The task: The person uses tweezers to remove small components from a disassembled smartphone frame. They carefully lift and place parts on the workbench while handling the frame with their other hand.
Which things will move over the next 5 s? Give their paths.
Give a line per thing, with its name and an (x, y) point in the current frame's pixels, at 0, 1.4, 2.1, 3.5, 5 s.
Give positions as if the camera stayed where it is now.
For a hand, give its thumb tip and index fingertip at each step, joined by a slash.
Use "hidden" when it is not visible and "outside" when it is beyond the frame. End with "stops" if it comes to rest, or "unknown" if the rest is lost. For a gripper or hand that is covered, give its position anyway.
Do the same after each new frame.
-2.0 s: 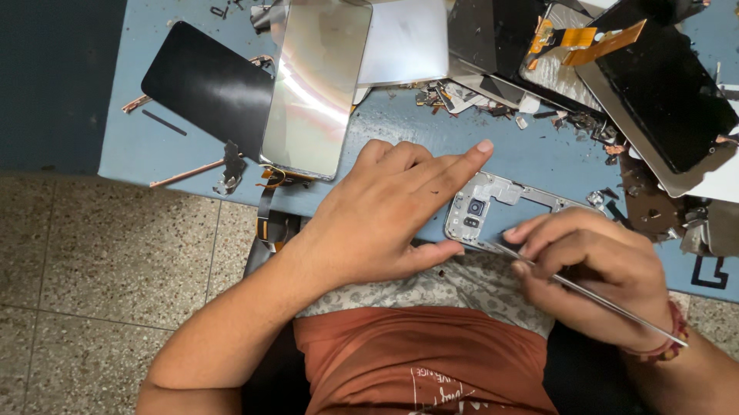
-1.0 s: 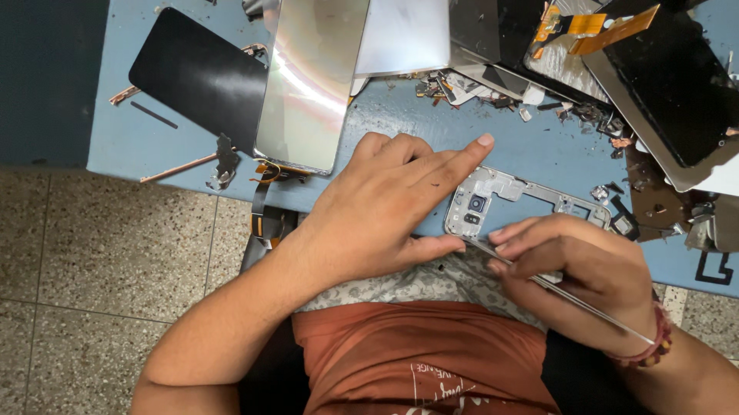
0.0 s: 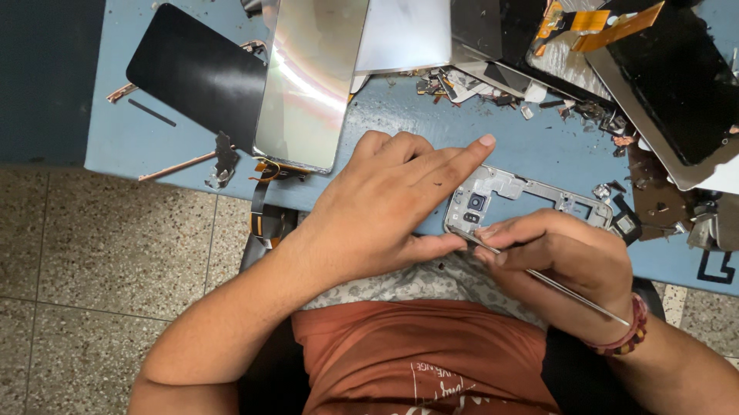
silver smartphone frame: (528, 216) (545, 231) (554, 240) (578, 229) (565, 220)
long metal tweezers: (540, 277) (557, 292) (569, 297) (601, 334) (544, 316)
left hand: (456, 256)/(485, 137) (465, 274)/(501, 150) (471, 273)/(495, 169) (489, 292)/(491, 172) (475, 277)/(485, 171)
right hand: (485, 266)/(501, 263) (494, 277)/(515, 279) (499, 283)/(522, 283) (515, 296)/(558, 309) (482, 269)/(512, 281)

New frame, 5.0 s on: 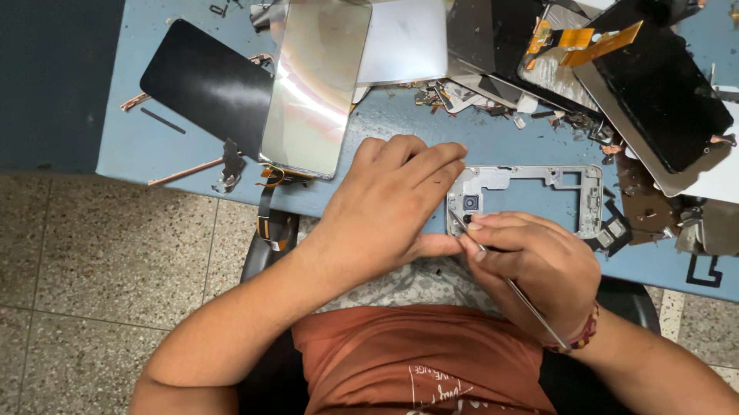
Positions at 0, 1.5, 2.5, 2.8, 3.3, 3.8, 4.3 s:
silver smartphone frame: (524, 202) (515, 194) (530, 173) (534, 165) (533, 169) (513, 173) (503, 163)
long metal tweezers: (510, 282) (505, 258) (688, 225) (682, 227) (666, 221) (626, 182) (651, 191)
left hand: (454, 253)/(460, 164) (454, 250)/(452, 165) (474, 218)/(487, 128) (482, 213)/(489, 121) (481, 212)/(464, 102) (464, 224)/(473, 124) (462, 215)/(452, 129)
right hand: (461, 247)/(484, 254) (458, 232)/(484, 237) (646, 198)/(674, 209) (640, 207)/(661, 203) (617, 192)/(622, 163) (574, 161)/(572, 137) (603, 143)/(588, 137)

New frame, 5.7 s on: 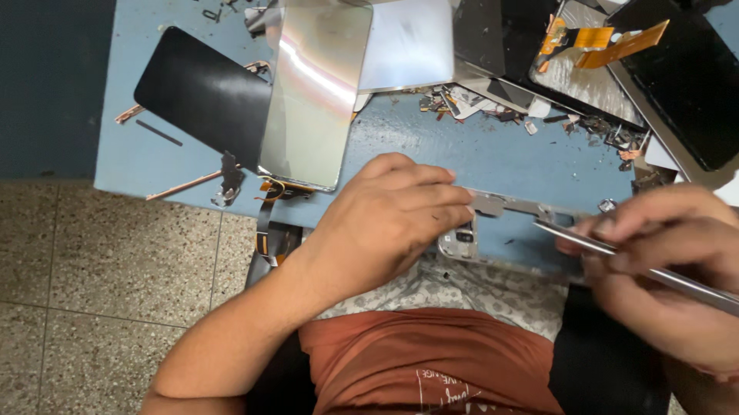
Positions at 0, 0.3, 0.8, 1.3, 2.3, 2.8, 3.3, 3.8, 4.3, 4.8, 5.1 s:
silver smartphone frame: (516, 233) (503, 235) (495, 233) (500, 234) (504, 239) (502, 237) (504, 221) (510, 215) (516, 218) (517, 221) (520, 223)
long metal tweezers: (647, 269) (596, 250) (564, 247) (564, 258) (560, 259) (573, 266) (611, 275) (572, 207) (566, 214) (543, 298) (543, 298)
left hand: (433, 226)/(466, 214) (427, 252)/(454, 215) (436, 283)/(438, 227) (447, 278)/(450, 224) (448, 280)/(461, 202) (448, 283)/(446, 229) (446, 228)/(464, 166) (451, 237)/(467, 164) (453, 276)/(458, 184) stops
right hand: (600, 272)/(626, 264) (525, 250)/(535, 233) (499, 248)/(512, 233) (500, 254)/(515, 250) (488, 251)/(512, 249) (502, 259)/(518, 255) (550, 258)/(544, 235) (536, 204)/(524, 176) (520, 205)/(521, 182) (500, 284)/(516, 272) (502, 284)/(518, 275)

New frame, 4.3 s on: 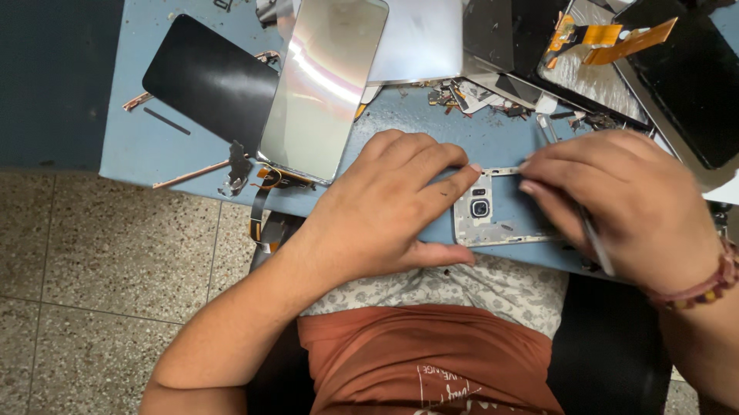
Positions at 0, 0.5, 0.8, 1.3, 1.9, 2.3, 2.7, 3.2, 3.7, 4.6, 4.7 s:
silver smartphone frame: (529, 205) (530, 208) (534, 210) (533, 209) (534, 207) (532, 207) (533, 210) (531, 209) (533, 206) (534, 217) (535, 221)
long metal tweezers: (577, 202) (553, 285) (553, 286) (537, 280) (522, 276) (520, 273) (554, 278) (564, 287) (535, 279) (532, 286) (534, 289)
left hand: (465, 263)/(472, 171) (464, 263)/(470, 176) (467, 264)/(474, 176) (469, 263)/(471, 177) (471, 261)/(473, 176) (471, 261)/(474, 176) (469, 264)/(471, 178) (469, 263)/(471, 178) (469, 261)/(472, 177) (470, 270)/(473, 187) (470, 273)/(473, 188)
right hand: (531, 194)/(533, 171) (510, 272)/(526, 260) (512, 272)/(529, 263) (500, 270)/(514, 264) (498, 269)/(500, 262) (495, 260)/(510, 261) (515, 257)/(538, 253) (515, 260)/(536, 258) (493, 256)/(514, 261) (492, 259)/(515, 278) (494, 261)/(517, 278)

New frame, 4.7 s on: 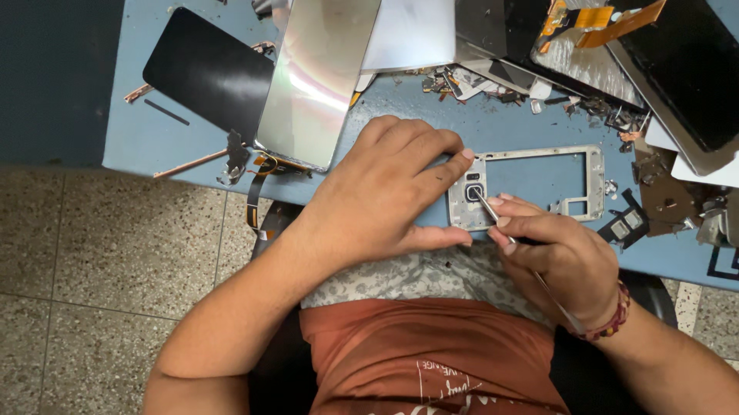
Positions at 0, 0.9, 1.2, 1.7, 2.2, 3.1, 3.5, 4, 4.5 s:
silver smartphone frame: (525, 188) (525, 192) (524, 187) (526, 187) (527, 185) (526, 175) stops
long metal tweezers: (529, 263) (505, 265) (500, 262) (496, 262) (497, 262) (508, 259) stops
right hand: (489, 237)/(512, 252) (486, 243)/(490, 243) (478, 235)/(487, 241) (476, 231)/(486, 247) (476, 227)/(483, 242) (476, 230)/(494, 240) stops

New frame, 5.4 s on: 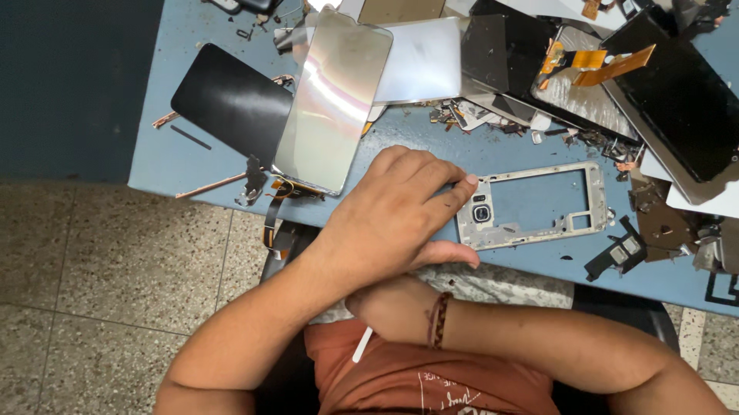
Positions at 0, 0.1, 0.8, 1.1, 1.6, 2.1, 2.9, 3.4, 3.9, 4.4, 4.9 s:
long metal tweezers: (367, 337) (364, 336) (419, 364) (585, 353) (544, 283) (539, 283) (543, 287) (544, 284) (546, 285) (545, 280) (541, 287)
right hand: (359, 302)/(349, 294) (359, 303)/(352, 296) (393, 364)/(401, 339) (515, 349)/(526, 338) (495, 258)/(517, 259) (493, 256)/(516, 263) (497, 258)/(524, 264) (494, 257)/(523, 264) (496, 258)/(522, 262) (501, 259)/(522, 261) (493, 266)/(516, 265)

